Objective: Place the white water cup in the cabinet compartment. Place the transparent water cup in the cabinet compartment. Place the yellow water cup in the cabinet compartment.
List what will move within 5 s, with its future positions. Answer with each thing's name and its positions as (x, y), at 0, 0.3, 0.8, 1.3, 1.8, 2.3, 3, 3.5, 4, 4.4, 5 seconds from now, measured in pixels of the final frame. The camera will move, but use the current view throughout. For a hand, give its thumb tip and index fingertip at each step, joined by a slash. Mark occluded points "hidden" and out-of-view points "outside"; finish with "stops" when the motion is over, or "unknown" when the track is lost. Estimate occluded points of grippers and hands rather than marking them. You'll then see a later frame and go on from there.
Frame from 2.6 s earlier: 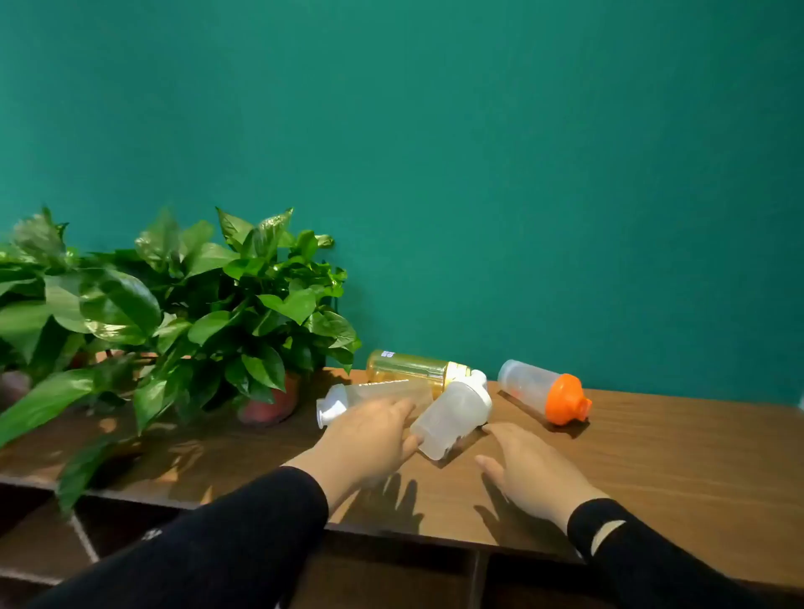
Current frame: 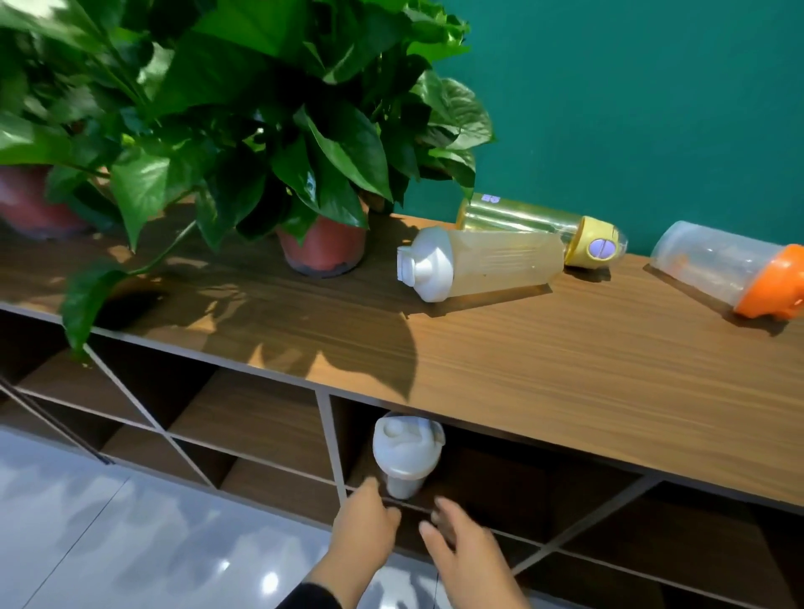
tall translucent shaker cup with white lid: (480, 264) (480, 264) (497, 259) (581, 348) (698, 489) (543, 547) (509, 473) (509, 484) stops
yellow bottle with purple button: (540, 231) (540, 231) (540, 231) (540, 231) (540, 231) (540, 231) (540, 231) (540, 231) (540, 231) (540, 232) (789, 257)

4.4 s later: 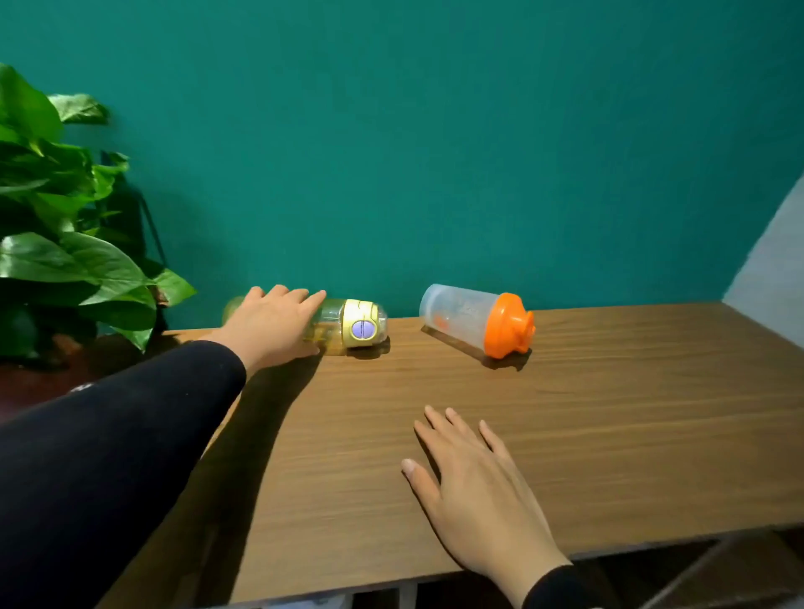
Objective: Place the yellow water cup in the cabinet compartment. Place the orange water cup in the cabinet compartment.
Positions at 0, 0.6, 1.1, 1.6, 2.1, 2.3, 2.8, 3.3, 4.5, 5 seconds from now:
yellow bottle with purple button: (309, 324) (426, 347) outside (504, 597) (478, 584) (479, 584) (476, 594) stops
clear shaker cup with orange lid: (476, 319) (476, 319) (476, 319) (476, 319) (476, 319) (476, 319) (476, 319) (476, 319) (638, 504) outside
left hand: (322, 347)/(322, 286) (428, 419)/(386, 316) outside outside outside/(464, 595) outside/(468, 599) outside/(445, 582) (433, 417)/(423, 387) outside/(612, 428) outside
right hand: (408, 454)/(417, 407) (443, 490)/(471, 409) outside outside/(500, 595) outside/(487, 567) outside/(485, 579) outside/(515, 598) (529, 420)/(571, 376) outside/(698, 422) outside

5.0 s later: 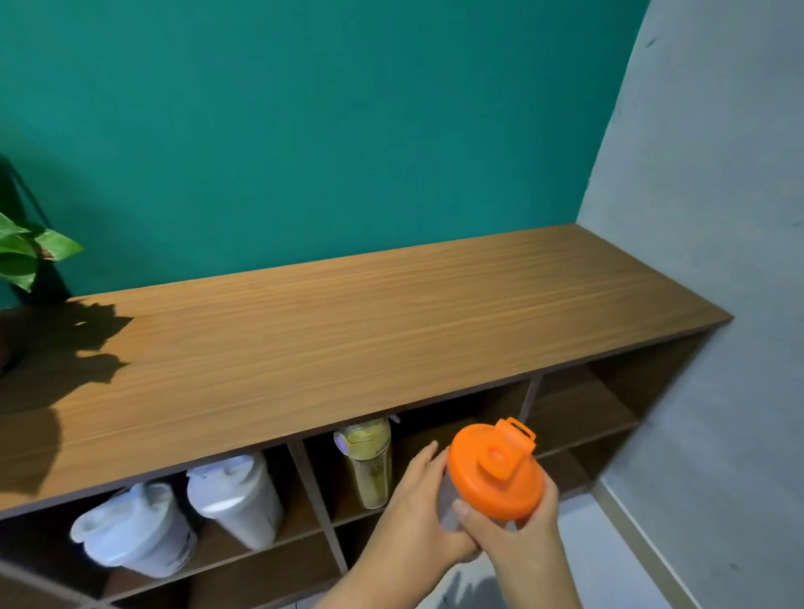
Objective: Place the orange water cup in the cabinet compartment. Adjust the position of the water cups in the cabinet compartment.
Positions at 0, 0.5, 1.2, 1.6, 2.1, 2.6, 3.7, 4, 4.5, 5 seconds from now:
clear shaker cup with orange lid: (487, 480) (459, 442) (452, 440) (446, 438) (449, 434) stops
left hand: (498, 521)/(479, 442) (435, 447)/(451, 457) (420, 430)/(430, 434) (421, 451)/(428, 460) (426, 430)/(433, 443) (359, 495)/(344, 472) (370, 484)/(350, 452) (370, 489)/(372, 465) (215, 547)/(198, 533) (230, 532)/(220, 494)
right hand: (445, 521)/(514, 452) (431, 460)/(485, 424) (446, 481)/(482, 451) (461, 461)/(480, 440) (465, 465)/(480, 447) (387, 490)/(389, 475) (389, 487)/(388, 473) (394, 480)/(393, 479) (251, 543)/(268, 496) (242, 533)/(274, 476)

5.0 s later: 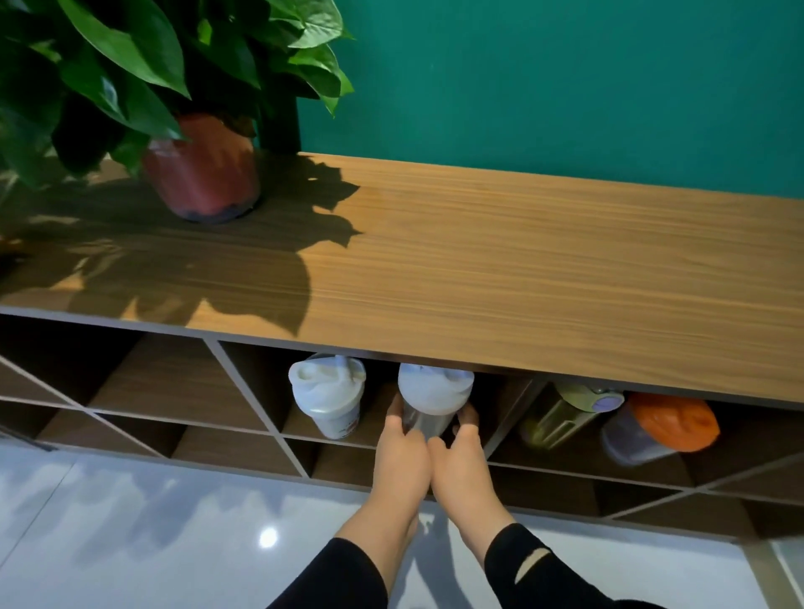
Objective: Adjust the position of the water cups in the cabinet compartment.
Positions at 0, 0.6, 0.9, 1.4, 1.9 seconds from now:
left hand: (417, 433)/(405, 392) (411, 422)/(410, 383) (339, 441)/(333, 428) (324, 428)/(314, 395) (318, 429)/(310, 398)
right hand: (426, 439)/(459, 396) (440, 441)/(470, 407) (400, 454)/(397, 434) (350, 427)/(363, 380) (358, 417)/(370, 379)

